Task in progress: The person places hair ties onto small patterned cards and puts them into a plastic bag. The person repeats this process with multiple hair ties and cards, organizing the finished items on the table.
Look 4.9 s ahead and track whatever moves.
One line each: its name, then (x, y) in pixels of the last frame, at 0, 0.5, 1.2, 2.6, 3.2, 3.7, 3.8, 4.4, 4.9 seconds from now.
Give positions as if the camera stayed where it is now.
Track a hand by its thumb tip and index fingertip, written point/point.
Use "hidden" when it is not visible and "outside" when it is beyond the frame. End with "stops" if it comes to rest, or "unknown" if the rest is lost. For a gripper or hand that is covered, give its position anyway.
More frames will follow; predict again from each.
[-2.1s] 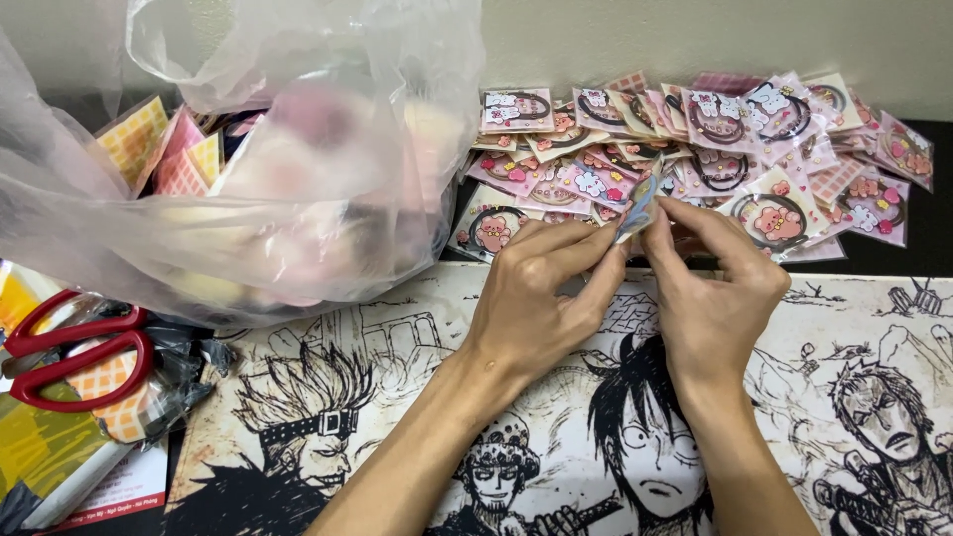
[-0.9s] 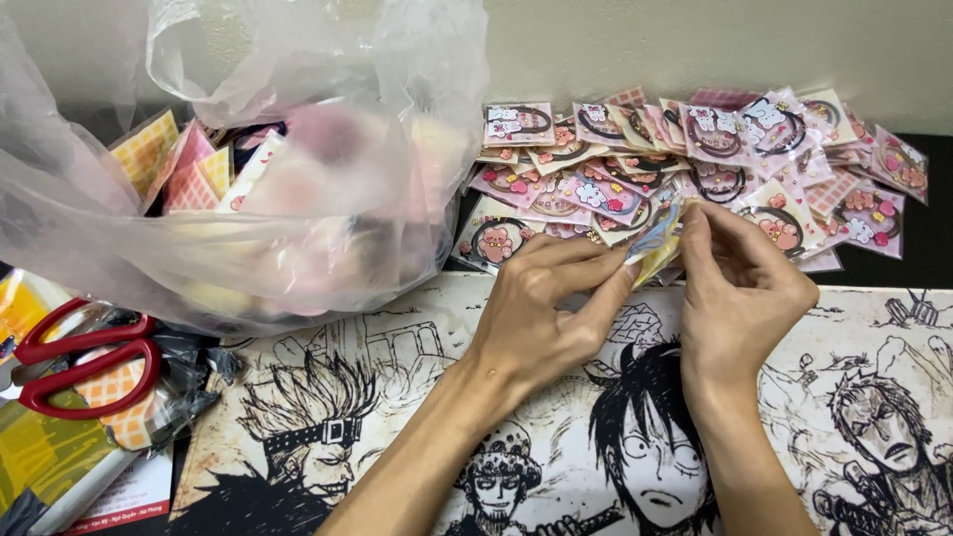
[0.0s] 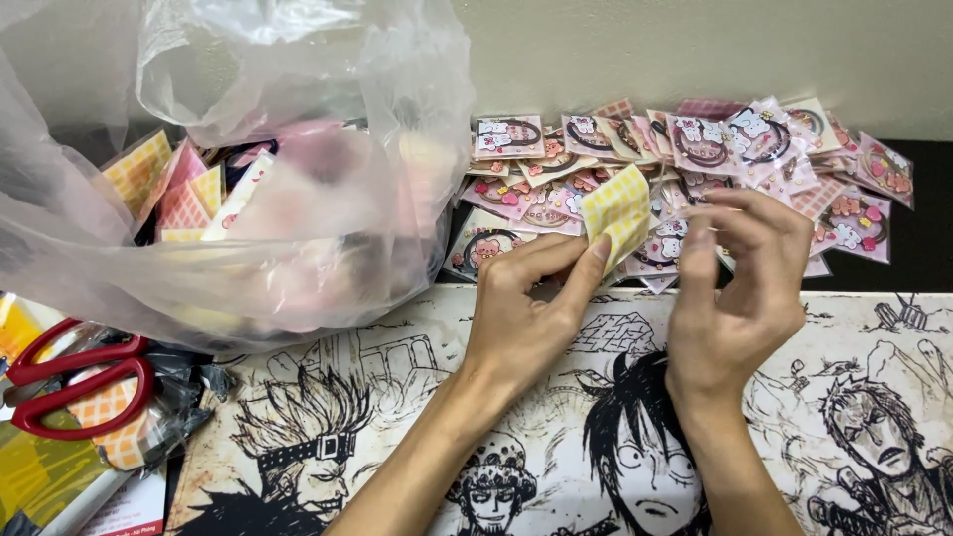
yellow checkered card in clear sleeve: (616, 217) (626, 215) (634, 221) (626, 230) (602, 222) (586, 208) (589, 204) (590, 236) (626, 275)
blue hair tie: hidden hidden hidden (726, 258) (707, 260) (698, 261) (702, 260) (693, 263) (712, 265)
left hand: (607, 250)/(620, 250) (606, 250)/(627, 249) (613, 244)/(621, 220) (626, 278)/(620, 250) (617, 263)/(610, 236) (602, 249)/(600, 223) (591, 221)/(593, 210) (603, 236)/(595, 226) (631, 280)/(633, 262)
right hand: (701, 223)/(695, 215) (667, 217)/(658, 194) (664, 223)/(646, 236) (657, 219)/(650, 219) (636, 228)/(629, 231) (630, 228)/(622, 233) (633, 224)/(625, 230) (624, 238)/(619, 237) (674, 232)/(627, 236)

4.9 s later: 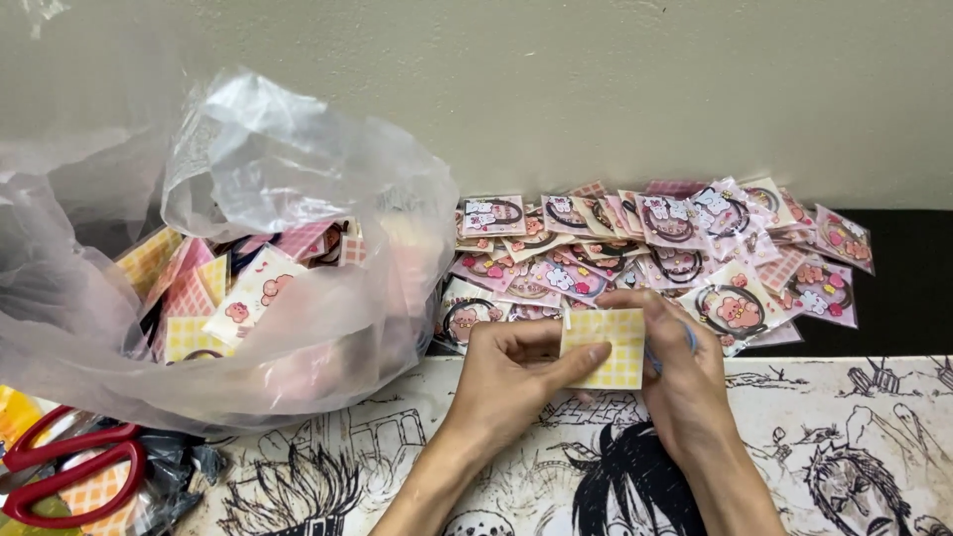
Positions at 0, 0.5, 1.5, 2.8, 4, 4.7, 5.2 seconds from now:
yellow checkered card in clear sleeve: (603, 348) (602, 346) (596, 343) (568, 345) (576, 362) (567, 324) (656, 289)
blue hair tie: (682, 338) (664, 339) (668, 336) (664, 342) (604, 348) (574, 297) (709, 273)
left hand: (606, 355)/(609, 336) (605, 354)/(605, 326) (586, 334)/(593, 326) (567, 318)/(567, 304) (601, 372)/(610, 357) (559, 306)/(574, 289) (580, 259)/(586, 227)
right hand: (644, 308)/(604, 309) (601, 324)/(597, 312) (608, 317)/(606, 314) (610, 319)/(589, 316) (545, 381)/(576, 270) (609, 317)/(589, 309) (705, 277)/(694, 263)

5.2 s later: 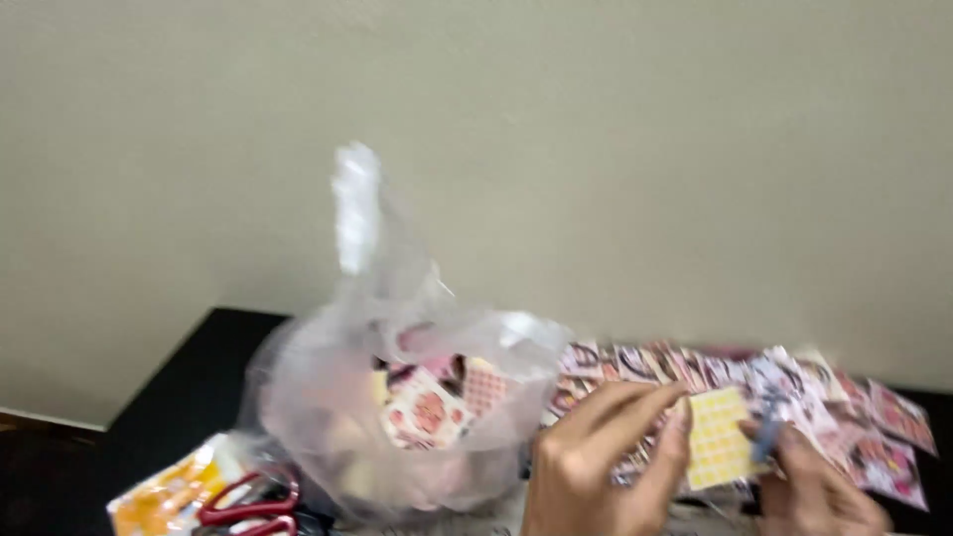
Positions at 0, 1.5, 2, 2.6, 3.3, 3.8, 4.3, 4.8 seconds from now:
yellow checkered card in clear sleeve: (721, 438) (416, 373) stops
blue hair tie: (768, 429) (383, 383) stops
pile of packaged hair ties: (737, 417) (737, 417) (716, 424) (713, 428) (691, 458) (678, 462) (679, 473) (692, 482)
left hand: (679, 408)/(680, 389) (558, 409)/(535, 363) (616, 402)/(547, 336) (699, 438)/(640, 360) (622, 343)/(648, 349) (653, 375)/(623, 337) (667, 393)/(638, 356) (673, 405)/(643, 362)
right hand: (763, 432)/(753, 419) (791, 465)/(790, 439) outside/(938, 394) (790, 388)/(775, 382) (937, 397)/(817, 380) (730, 376)/(724, 371) (733, 381)/(729, 382) (764, 368)/(749, 399)

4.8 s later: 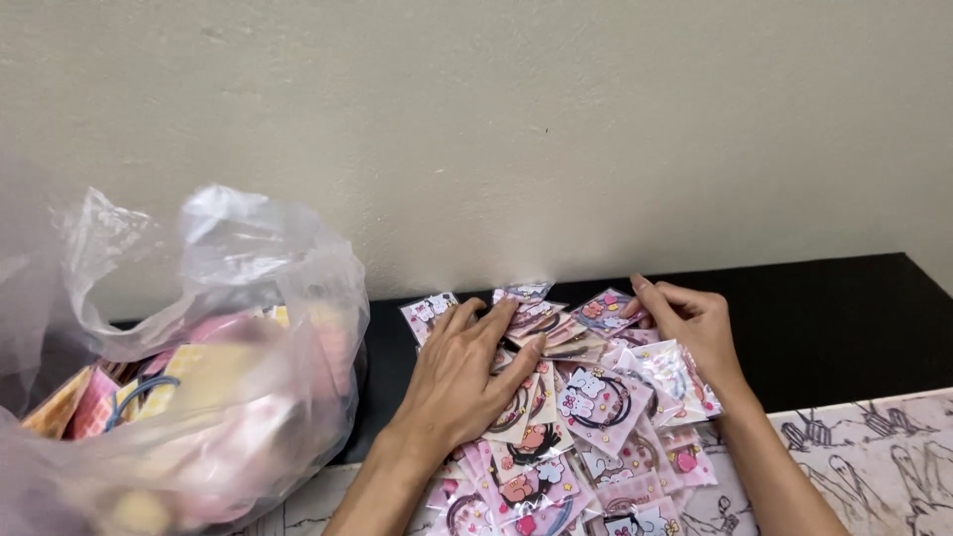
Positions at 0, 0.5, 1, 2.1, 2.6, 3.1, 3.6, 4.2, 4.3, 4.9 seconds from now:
pile of packaged hair ties: (566, 420) (581, 464) stops
left hand: (537, 343)/(511, 298) (550, 373)/(522, 326) (541, 355)/(544, 347) (557, 391)/(549, 336) (555, 383)/(545, 339) (556, 373)/(547, 326) (570, 375)/(558, 329) (528, 352)/(547, 337) (529, 338)/(546, 327) (501, 367)/(498, 332)
right hand: (632, 279)/(621, 315) (644, 283)/(630, 307) (643, 284)/(631, 314) (638, 300)/(629, 329) (644, 287)/(641, 343) (645, 290)/(640, 341) (651, 289)/(645, 336) (668, 279)/(659, 317) (705, 265)/(691, 291) (506, 363)/(508, 320)

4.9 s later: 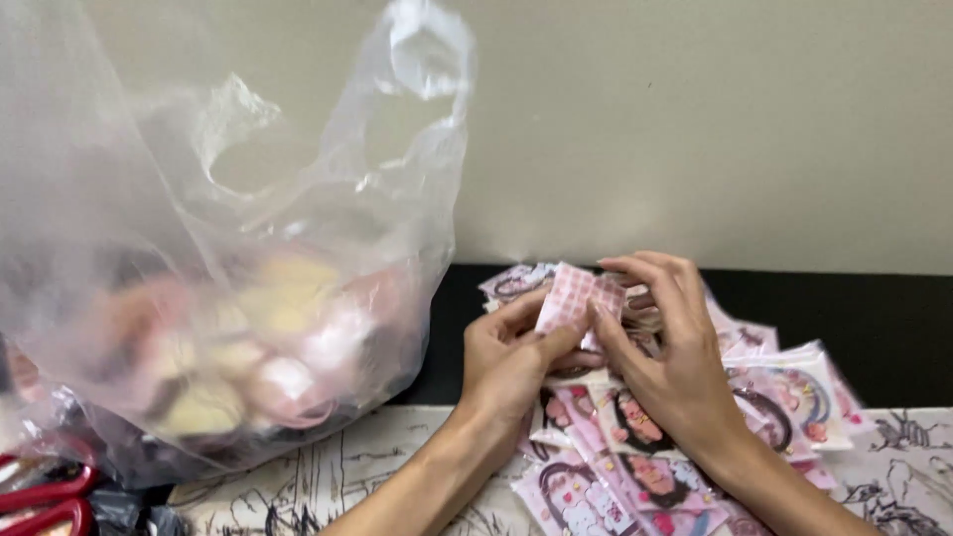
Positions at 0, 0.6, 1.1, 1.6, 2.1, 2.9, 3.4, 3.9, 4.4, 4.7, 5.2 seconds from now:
pink checkered hair tie packet: (579, 305) (593, 311) (593, 322) (579, 332) (571, 336) (574, 328) (565, 316) (573, 323) (589, 327) (596, 332) (602, 332)
left hand: (587, 322)/(580, 291) (600, 320)/(571, 273) (590, 309)/(568, 272) (571, 301)/(564, 274) (563, 295)/(556, 266) (575, 305)/(558, 267) (583, 317)/(558, 266) (583, 312)/(564, 258) (601, 334)/(592, 276) (602, 333)/(604, 283) (606, 333)/(607, 285)
right hand: (599, 311)/(603, 267) (611, 303)/(607, 270) (605, 311)/(613, 249) (592, 318)/(586, 293) (574, 344)/(569, 298) (597, 318)/(587, 277) (594, 324)/(581, 285) (600, 323)/(594, 294) (616, 322)/(611, 298) (622, 315)/(612, 303) (625, 311)/(612, 300)

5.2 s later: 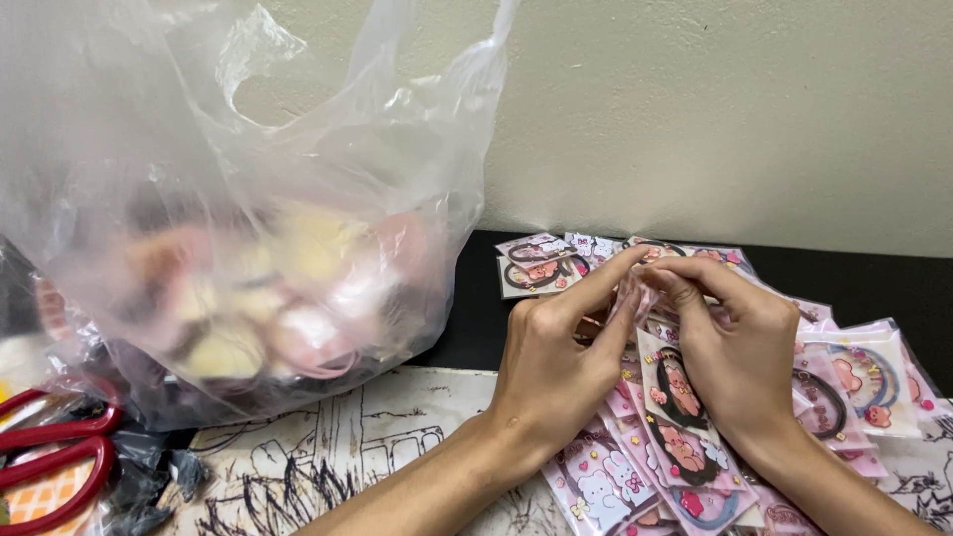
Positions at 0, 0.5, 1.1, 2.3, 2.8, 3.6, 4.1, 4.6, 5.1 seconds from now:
pink checkered hair tie packet: (633, 298) (635, 291) (648, 281) (630, 284) (629, 282) (628, 281) (609, 275) (628, 276) (633, 278)
left hand: (639, 296)/(643, 243) (641, 304)/(632, 232) (628, 297)/(617, 227) (632, 290)/(622, 263) (630, 290)/(620, 260) (621, 279)/(614, 257) (605, 278)/(579, 225) (635, 295)/(620, 271) (632, 290)/(617, 272)
right hand: (659, 278)/(645, 265) (671, 262)/(662, 256) (696, 251)/(689, 252) (711, 255)/(669, 250) (684, 252)/(650, 262) (705, 243)/(694, 264) (692, 243)/(696, 240) (646, 264)/(647, 257) (668, 256)/(645, 253)

